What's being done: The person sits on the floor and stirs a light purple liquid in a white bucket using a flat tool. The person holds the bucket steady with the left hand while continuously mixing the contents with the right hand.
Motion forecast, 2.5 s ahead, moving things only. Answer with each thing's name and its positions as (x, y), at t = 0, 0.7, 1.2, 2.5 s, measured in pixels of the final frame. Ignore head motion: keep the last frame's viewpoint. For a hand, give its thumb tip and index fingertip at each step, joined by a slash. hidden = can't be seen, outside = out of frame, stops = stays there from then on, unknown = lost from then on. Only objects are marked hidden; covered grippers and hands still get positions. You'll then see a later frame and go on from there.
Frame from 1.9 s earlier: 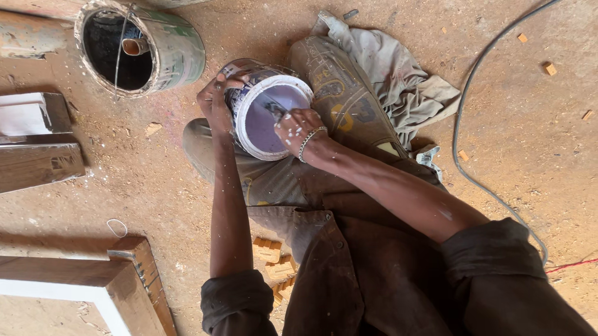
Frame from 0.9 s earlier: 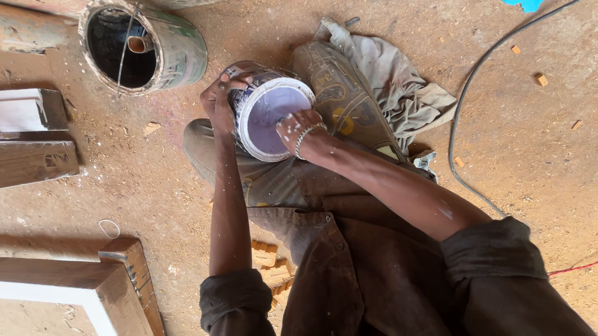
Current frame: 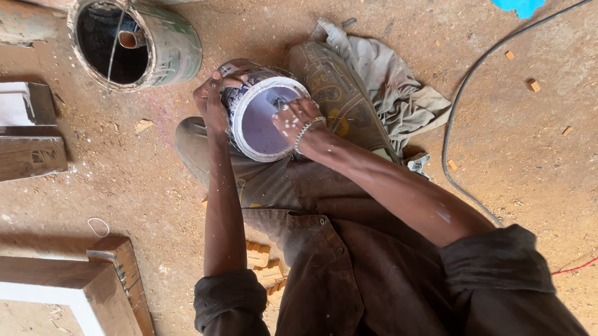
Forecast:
flat stirring tool: (279, 105) (279, 126) (269, 134) (261, 110)
left hand: (216, 71)/(239, 80) (216, 69)/(239, 81) (215, 69)/(239, 79) (203, 69)/(231, 77)
right hand: (284, 119)/(287, 121) (285, 135)/(290, 123) (272, 136)/(273, 139) (267, 124)/(273, 122)

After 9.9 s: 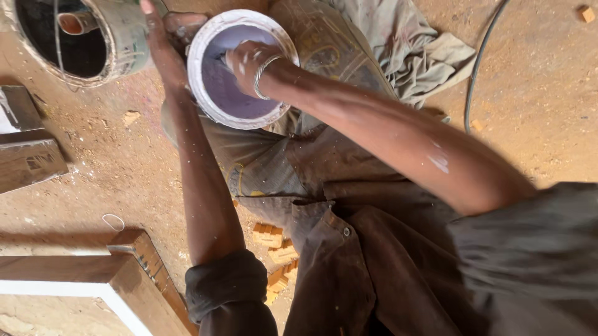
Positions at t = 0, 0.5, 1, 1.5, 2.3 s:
flat stirring tool: (224, 59) (240, 76) (232, 73) (228, 65) (225, 50)
left hand: (135, 3)/(184, 9) (144, 12)/(192, 18) (147, 8)/(199, 25) (132, 3)/(194, 12) (131, 8)/(189, 24)
right hand: (234, 80)/(236, 57) (245, 92)/(250, 83) (240, 67)/(236, 78) (237, 89)/(248, 87) (252, 70)/(245, 66)

